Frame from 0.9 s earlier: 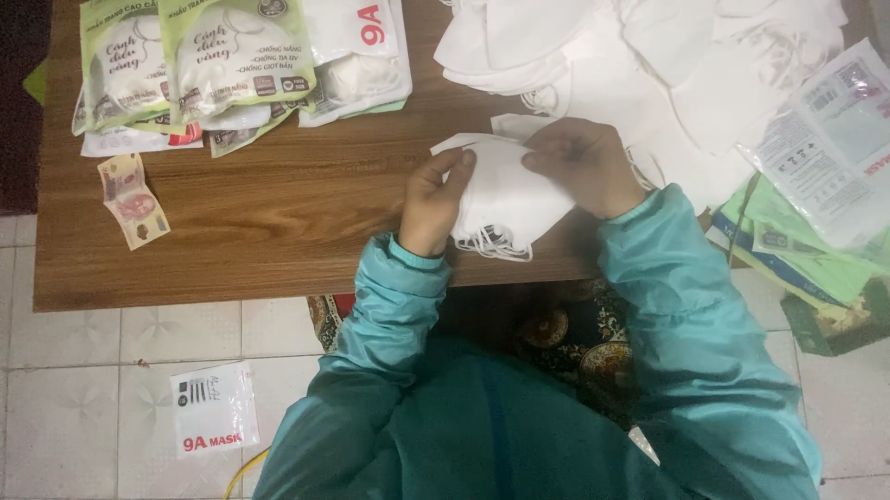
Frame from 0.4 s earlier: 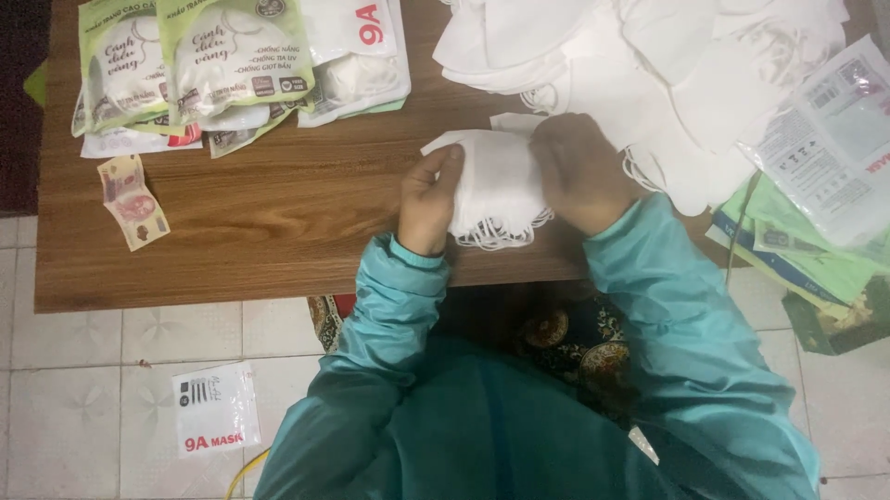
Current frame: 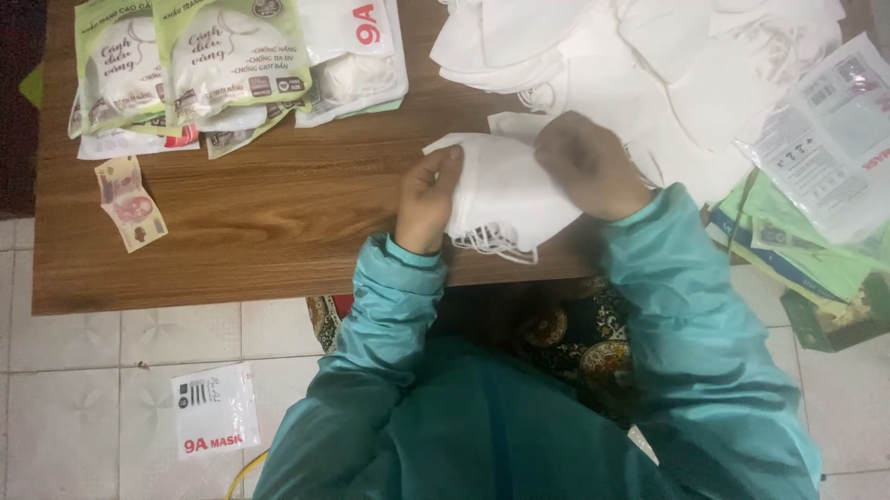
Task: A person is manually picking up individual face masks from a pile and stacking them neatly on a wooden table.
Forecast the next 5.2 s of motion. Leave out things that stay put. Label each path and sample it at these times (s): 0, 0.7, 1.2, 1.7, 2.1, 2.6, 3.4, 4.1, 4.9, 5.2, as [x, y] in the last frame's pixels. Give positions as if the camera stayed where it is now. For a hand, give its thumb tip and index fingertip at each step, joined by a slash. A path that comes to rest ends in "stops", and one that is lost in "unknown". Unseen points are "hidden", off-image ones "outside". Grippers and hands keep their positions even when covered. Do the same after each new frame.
stack of white face masks: [501, 192] [427, 156] [443, 167] [505, 173] [534, 155] [521, 160] [527, 159] stops
small bunch of white face masks: [517, 126] [524, 163] [519, 190] [609, 128] hidden hidden hidden hidden hidden hidden
white face mask: hidden hidden hidden hidden [648, 117] [604, 123] [543, 155] [533, 148] stops
left hand: [454, 152]/[466, 150] [373, 139]/[374, 130] [392, 141]/[404, 120] [479, 147]/[482, 127] [506, 127]/[515, 116] [503, 122]/[511, 113] [497, 122]/[503, 117] [495, 117]/[500, 104] [493, 117]/[504, 108] [485, 105]/[502, 102]
right hand: [544, 145]/[540, 136] [509, 173]/[533, 122] [513, 195]/[528, 145] [642, 109]/[676, 71] [674, 95]/[692, 112] [642, 77]/[650, 53] [557, 138]/[565, 113] [575, 131]/[571, 120] [581, 115]/[573, 117] [578, 122]/[573, 122]

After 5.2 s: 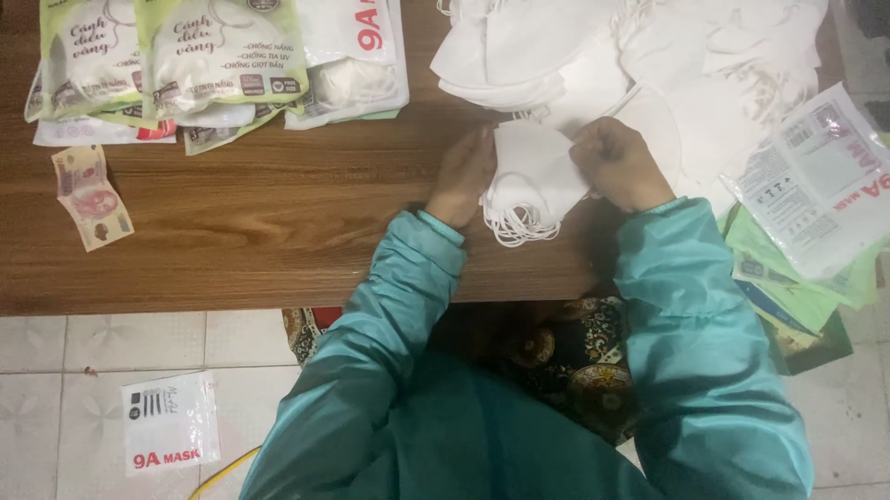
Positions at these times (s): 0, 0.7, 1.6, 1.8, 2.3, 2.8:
white face mask: [642, 132] [628, 143] [558, 191] [545, 186] [540, 183] [537, 181]
left hand: [487, 124]/[503, 121] [494, 137]/[502, 133] [508, 138]/[506, 137] [511, 139]/[509, 140] [511, 142]/[510, 142] [503, 145]/[512, 142]
right hand: [578, 149]/[572, 148] [665, 142]/[680, 115] [567, 153]/[572, 135] [548, 154]/[554, 140] [605, 127]/[615, 115] [662, 132]/[665, 120]

